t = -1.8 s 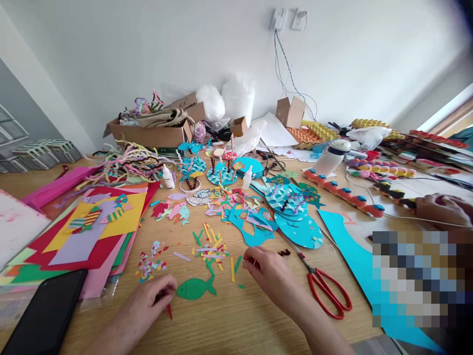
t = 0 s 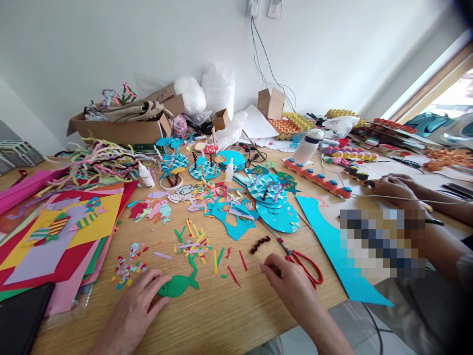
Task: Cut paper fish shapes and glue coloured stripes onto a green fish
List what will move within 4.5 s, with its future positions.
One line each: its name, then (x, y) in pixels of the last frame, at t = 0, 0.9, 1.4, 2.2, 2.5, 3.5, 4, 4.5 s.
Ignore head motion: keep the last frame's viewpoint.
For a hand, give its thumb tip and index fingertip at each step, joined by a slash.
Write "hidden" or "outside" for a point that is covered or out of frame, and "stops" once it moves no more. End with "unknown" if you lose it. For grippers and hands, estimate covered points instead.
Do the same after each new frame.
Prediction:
green paper fish: (178, 285) (185, 285) (189, 283) (184, 285) stops
left hand: (169, 292)/(173, 280) (178, 293)/(179, 283) (177, 299)/(184, 289) (156, 265)/(165, 264) (165, 280)/(171, 279) (157, 277)/(166, 269) (174, 290)/(181, 296) (175, 286)/(181, 294)
right hand: (264, 265)/(264, 275) (262, 275)/(258, 281) (238, 284)/(232, 291) (226, 254)/(221, 256) (228, 257)/(226, 263) unknown

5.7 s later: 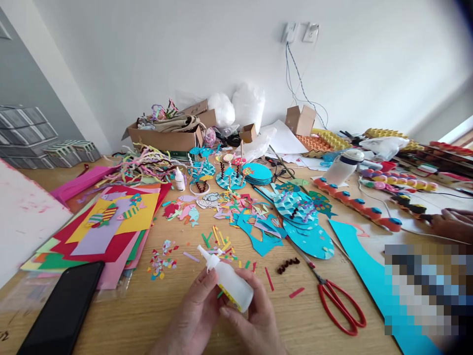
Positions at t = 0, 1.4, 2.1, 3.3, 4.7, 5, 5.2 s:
white glue bottle with yellow label: (230, 282) (217, 268) (207, 274) (214, 268) (217, 261) (221, 268) (219, 267)
green paper fish: (220, 294) (208, 286) stops
left hand: (216, 268)/(230, 267) (199, 313)/(211, 296) (199, 311)/(207, 298) (202, 313)/(212, 295) stops
right hand: (223, 309)/(233, 273) (212, 278)/(215, 266) (203, 276)/(212, 282) (208, 279)/(210, 263) (210, 272)/(215, 258) (215, 279)/(220, 266) (212, 279)/(217, 264)

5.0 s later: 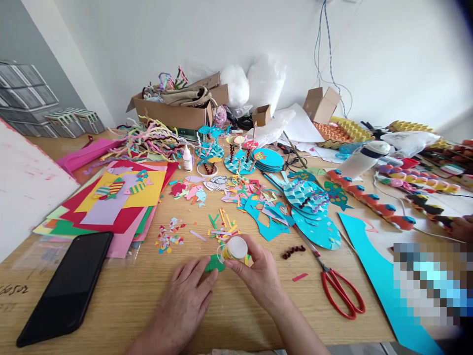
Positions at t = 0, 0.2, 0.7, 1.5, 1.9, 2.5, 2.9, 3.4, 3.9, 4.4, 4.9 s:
white glue bottle with yellow label: (234, 249) (233, 248) (234, 249) (231, 250) (230, 253) (229, 248) (224, 249) (225, 253) (225, 257) (224, 249) (225, 247)
left hand: (210, 285)/(219, 273) (210, 285)/(218, 273) (209, 285)/(219, 273) (210, 284)/(219, 272) (210, 284)/(220, 273) (210, 284)/(220, 273) (209, 285)/(219, 273) (208, 287)/(217, 273) (202, 288)/(214, 275) stops
right hand: (224, 259)/(229, 247) (221, 258)/(226, 245) (224, 258)/(229, 252) (220, 256)/(228, 256) (219, 261)/(226, 259) (219, 255)/(225, 253) (215, 253)/(222, 255) (217, 258)/(224, 258) (215, 262)/(224, 262) (215, 256)/(221, 252) (214, 257)/(219, 244)

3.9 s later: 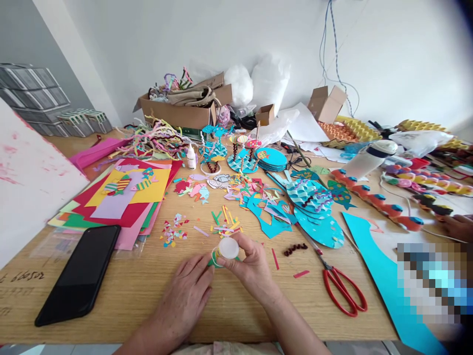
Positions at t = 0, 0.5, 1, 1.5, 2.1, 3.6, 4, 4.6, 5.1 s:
white glue bottle with yellow label: (227, 250) (226, 244) (227, 242) (231, 250) (230, 253) (236, 246) (234, 249) (225, 252) (230, 251)
right hand: (218, 254)/(226, 255) (217, 250)/(224, 246) (216, 251)/(221, 239) (222, 258)/(228, 249) (221, 261)/(226, 252) (227, 254)/(231, 242) (225, 257)/(231, 247) (216, 261)/(221, 249) (219, 259)/(224, 247)

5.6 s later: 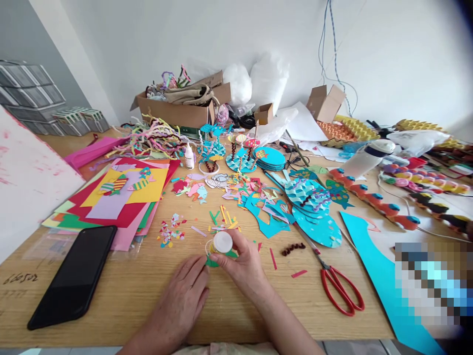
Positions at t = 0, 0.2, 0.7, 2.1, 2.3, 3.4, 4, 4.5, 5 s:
white glue bottle with yellow label: (222, 245) (220, 245) (221, 245) (238, 246) (227, 249) (227, 244) (222, 241) (218, 243) (221, 246)
right hand: (211, 254)/(215, 238) (210, 254)/(214, 238) (212, 254)/(217, 239) (224, 255)/(230, 242) (217, 257)/(223, 245) (217, 253)/(221, 238) (211, 252)/(217, 238) (207, 253)/(212, 239) (209, 256)/(214, 241)

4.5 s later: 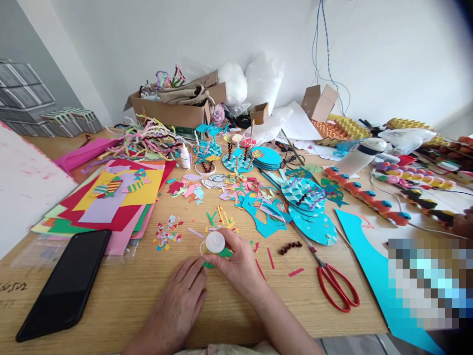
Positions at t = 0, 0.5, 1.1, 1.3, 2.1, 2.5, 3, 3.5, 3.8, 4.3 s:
white glue bottle with yellow label: (215, 245) (218, 247) (219, 251) (220, 254) (227, 248) (234, 248) (232, 250) (228, 253) (228, 249) (221, 250)
right hand: (204, 255)/(209, 241) (207, 258)/(211, 243) (209, 263)/(215, 249) (209, 263)/(215, 251) (218, 257)/(222, 243) (223, 258)/(228, 246) (221, 260)/(227, 249) (219, 259)/(225, 254) (217, 257)/(223, 250) (213, 257)/(219, 249)

